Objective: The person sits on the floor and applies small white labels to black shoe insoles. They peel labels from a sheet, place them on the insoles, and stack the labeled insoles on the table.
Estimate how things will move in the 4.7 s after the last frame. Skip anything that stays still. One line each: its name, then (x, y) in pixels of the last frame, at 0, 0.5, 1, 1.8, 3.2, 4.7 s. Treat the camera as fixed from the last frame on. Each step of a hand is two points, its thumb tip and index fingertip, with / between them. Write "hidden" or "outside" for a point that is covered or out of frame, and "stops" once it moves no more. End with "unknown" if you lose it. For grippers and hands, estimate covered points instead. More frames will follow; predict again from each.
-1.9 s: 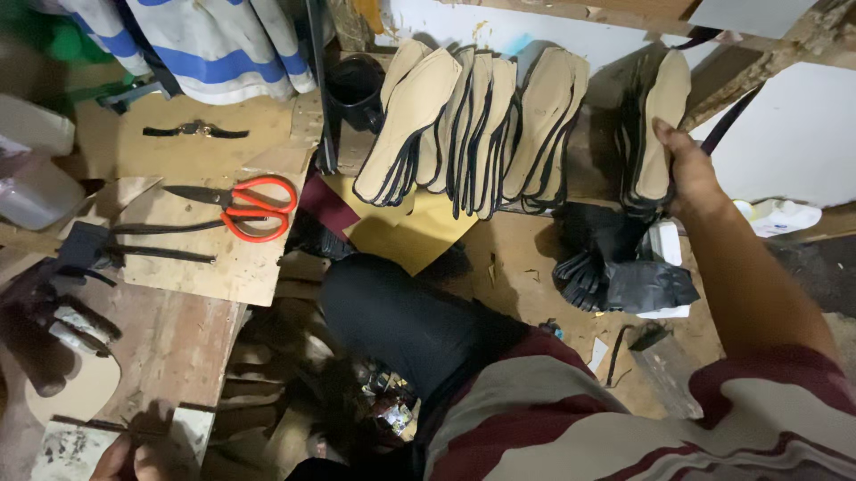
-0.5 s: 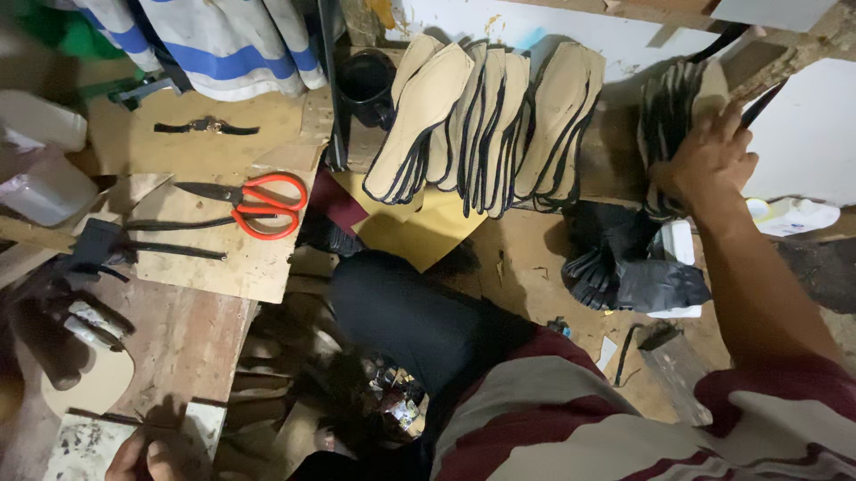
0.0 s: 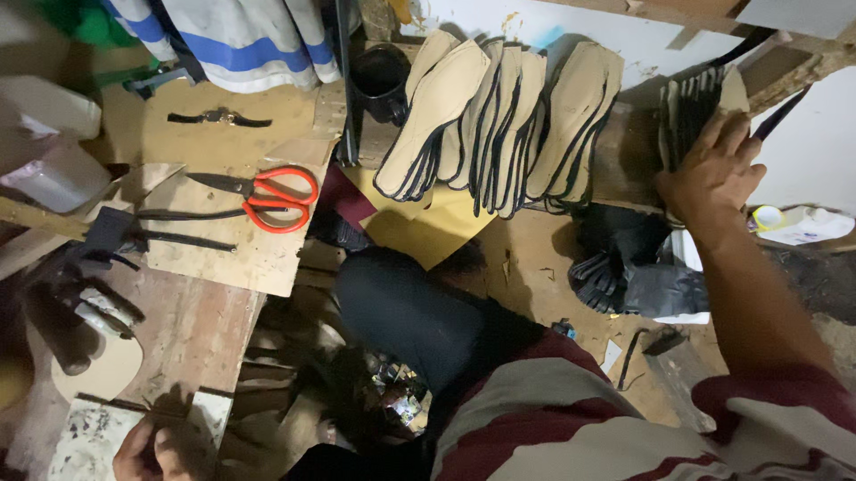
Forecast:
stack of black insoles with tan backs: (575, 123) (575, 123) (573, 88) (608, 78) (165, 272) (152, 269)
left hand: (165, 430)/(177, 428) (166, 423)/(166, 409) (170, 403)/(162, 395) (180, 388)/(171, 376) (250, 298)/(196, 296) (261, 322)/(226, 318)
right hand: (658, 180)/(729, 109) (580, 114)/(618, 81) (570, 92)/(625, 67) (589, 109)/(640, 28) (220, 282)/(182, 228) (204, 273)/(172, 221)

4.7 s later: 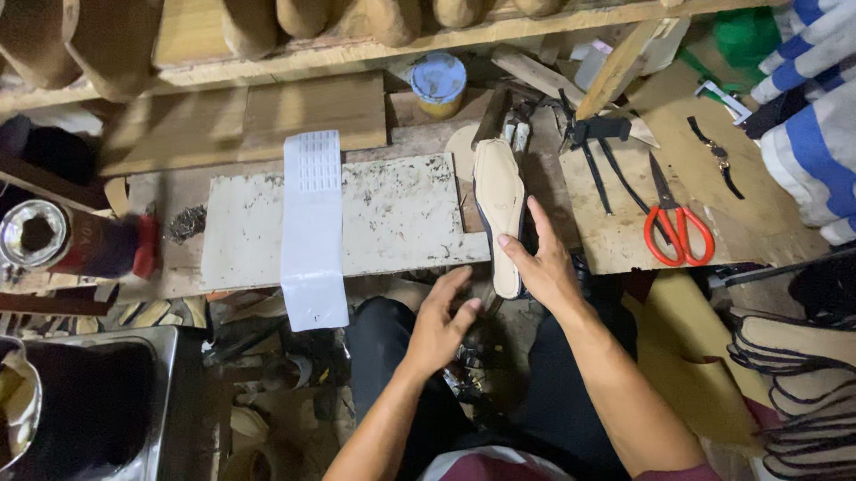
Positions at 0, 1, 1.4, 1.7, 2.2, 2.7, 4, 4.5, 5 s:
white label sheet: (314, 230) (314, 230) (351, 258) (392, 326) (459, 341) (469, 362) (476, 368) (475, 353) (475, 337)
left hand: (476, 304)/(467, 270) (295, 311)/(253, 305) (389, 353)/(385, 331) (364, 326)/(382, 308) (442, 310)/(459, 319) (452, 310)/(454, 345) (468, 307)/(479, 331) (467, 295)/(473, 326) (467, 288)/(474, 319)
right hand: (502, 241)/(534, 196) (472, 334)/(472, 303) (425, 329)/(428, 295) (445, 357)/(437, 327) (489, 319)/(487, 295) (474, 329)/(473, 318) (487, 331)/(483, 297) (487, 325)/(478, 303) (489, 322)/(473, 298)

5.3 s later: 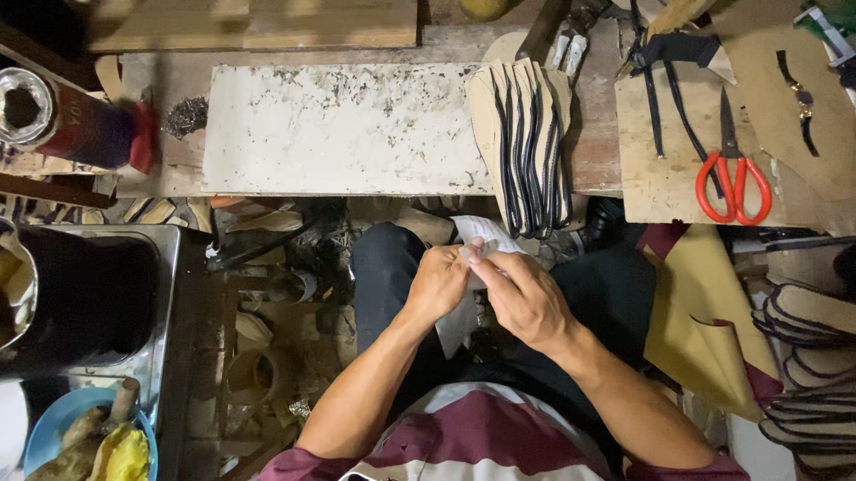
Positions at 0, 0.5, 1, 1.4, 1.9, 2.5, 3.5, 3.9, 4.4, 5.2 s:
stack of black insoles with tan backs: (523, 144) (523, 144) (523, 144) (531, 145) (494, 126) (463, 143) (475, 146) (480, 144) stops
white label sheet: (468, 281) (466, 269) (363, 67) (405, 30) stops
black insole: hidden hidden hidden hidden hidden (484, 137) (498, 134) (503, 132) (570, 118) (570, 98)
small white label: hidden hidden (582, 230) (601, 241) (605, 238) (502, 151) (498, 145) (502, 143) (572, 127) hidden
small white label: hidden hidden (592, 211) (622, 219) (623, 215) (535, 116) hidden hidden hidden (491, 136)
small white label: hidden hidden (617, 187) (649, 204) (653, 201) (558, 91) (560, 75) (561, 68) (637, 48) (523, 74)
left hand: (478, 241)/(475, 271) (469, 221)/(461, 260) outside (582, 175)/(554, 80) (520, 181)/(505, 99) (469, 168)/(423, 121) (485, 170)/(441, 122) (486, 169)/(442, 123) (479, 163)/(462, 125) (487, 162)/(466, 123)
right hand: (495, 279)/(476, 253) (494, 275)/(492, 251) (596, 233)/(621, 195) (613, 247)/(651, 219) (616, 243)/(655, 213) (513, 158)/(558, 100) (508, 141)/(522, 78) (510, 141)/(561, 73) (587, 116)/(643, 50) (504, 132)/(533, 80)

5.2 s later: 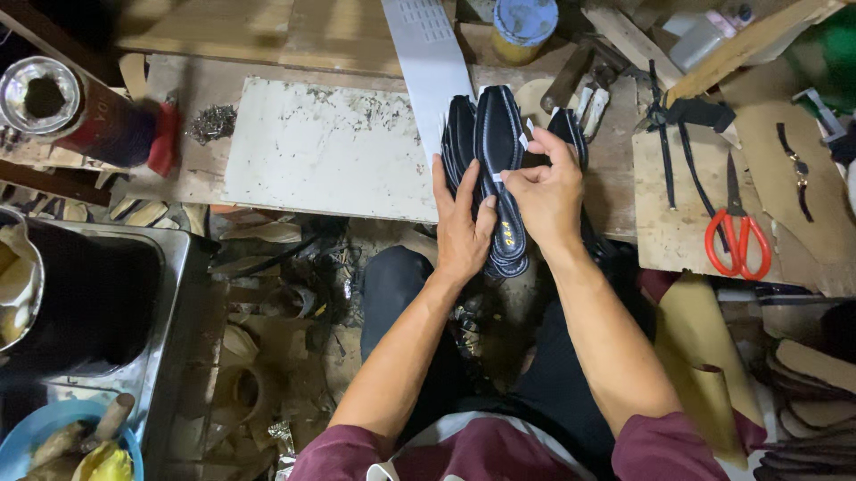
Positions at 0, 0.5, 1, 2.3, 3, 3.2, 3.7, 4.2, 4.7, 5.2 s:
black insole: (502, 170) (502, 168) (577, 150) (580, 162) hidden hidden hidden hidden hidden hidden
black insole: hidden hidden (483, 177) (486, 176) (560, 155) (566, 159) (567, 156) (567, 156) hidden hidden
black insole: hidden hidden hidden hidden (508, 185) (507, 186) (508, 187) (510, 187) (538, 158) (568, 158)
small white label: (498, 176) (498, 177) (572, 157) (576, 176) hidden hidden hidden hidden hidden hidden
small white label: (530, 124) (540, 121) (632, 105) hidden (600, 114) (573, 137) (505, 192) (509, 190) (536, 165) (570, 165)
left hand: (491, 199)/(475, 162) (491, 199)/(472, 162) (495, 207)/(471, 161) (497, 207)/(458, 157) (506, 209)/(457, 157) (504, 208)/(458, 156) (507, 211)/(459, 158) (508, 212)/(461, 158) (509, 206)/(461, 156) (505, 205)/(460, 156)
right hand: (508, 173)/(538, 130) (500, 178)/(541, 126) (573, 161)/(630, 112) (487, 183)/(520, 132) (563, 155)/(602, 118) (562, 163)/(592, 131) (514, 189)/(514, 184) (508, 194)/(521, 185) (539, 167)/(558, 139) (536, 214)/(560, 169)

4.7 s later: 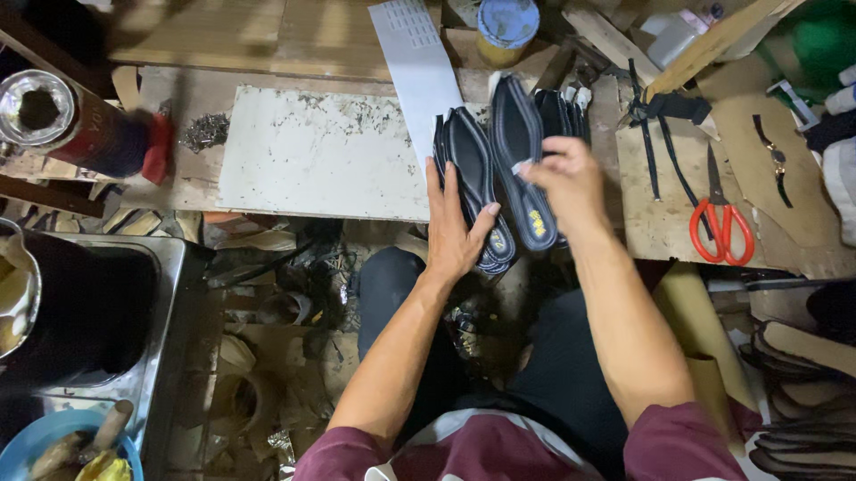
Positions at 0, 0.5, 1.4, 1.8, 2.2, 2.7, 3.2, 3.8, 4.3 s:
stack of black insoles with tan backs: (472, 187) (476, 189) (515, 177) (499, 173) stops
white label sheet: (416, 80) (416, 80) (416, 80) (416, 80) (419, 98) (422, 99) (394, 192) (430, 316) (475, 295)
black insole: (522, 160) (551, 160) (605, 165) stops
small white label: (520, 167) (553, 166) (605, 169) stops
left hand: (495, 208)/(447, 161) (491, 207)/(446, 160) (507, 184)/(470, 140) (443, 183)/(420, 153) (421, 173)/(424, 159) (449, 196)/(433, 150) (373, 282)/(401, 254) (373, 270)/(389, 251) (448, 278)/(460, 299)
right hand: (523, 169)/(541, 142) (522, 215)/(544, 171) (564, 221)/(592, 191) (525, 269)/(540, 244) (510, 280)/(518, 255) (501, 296)/(507, 271) (461, 316)/(473, 272) (464, 363)/(455, 330) (495, 314)/(500, 292)

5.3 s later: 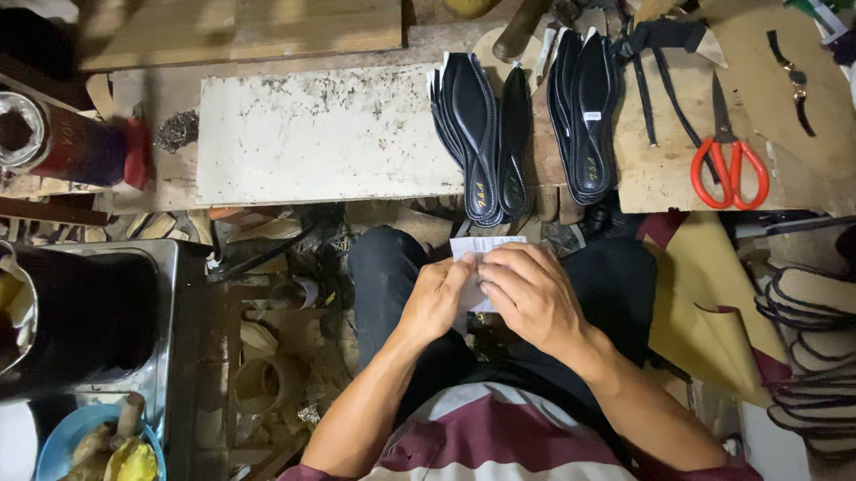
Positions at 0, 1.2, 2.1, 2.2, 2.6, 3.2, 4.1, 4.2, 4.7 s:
white label sheet: (481, 274) (483, 307) (445, 246) (405, 204) (363, 118) stops
black insole: (515, 136) (515, 136) (515, 136) (515, 136) (515, 136) (491, 183) (527, 218) stops
small white label: hidden hidden (513, 246) (527, 234) (516, 173) (497, 242) (519, 236) stops
small white label: hidden hidden (512, 224) (528, 203) hidden hidden (565, 174) (568, 172) hidden
small white label: hidden hidden (525, 196) (548, 177) hidden hidden (615, 157) (620, 156) (582, 165)
left hand: (467, 257)/(475, 277) (469, 265)/(476, 290) (411, 200)/(421, 223) (347, 143)/(365, 142) (252, 50)/(200, 53) (482, 232)/(480, 199) (509, 283)/(508, 238) (509, 284)/(511, 239) (512, 284)/(514, 242)
right hand: (485, 286)/(484, 271) (492, 281)/(484, 261) (522, 245)/(534, 200) (536, 231)/(553, 187) (525, 210)/(519, 178) (522, 265)/(503, 248) (532, 237)/(595, 172) (533, 237)/(594, 175) (523, 243)/(579, 175)

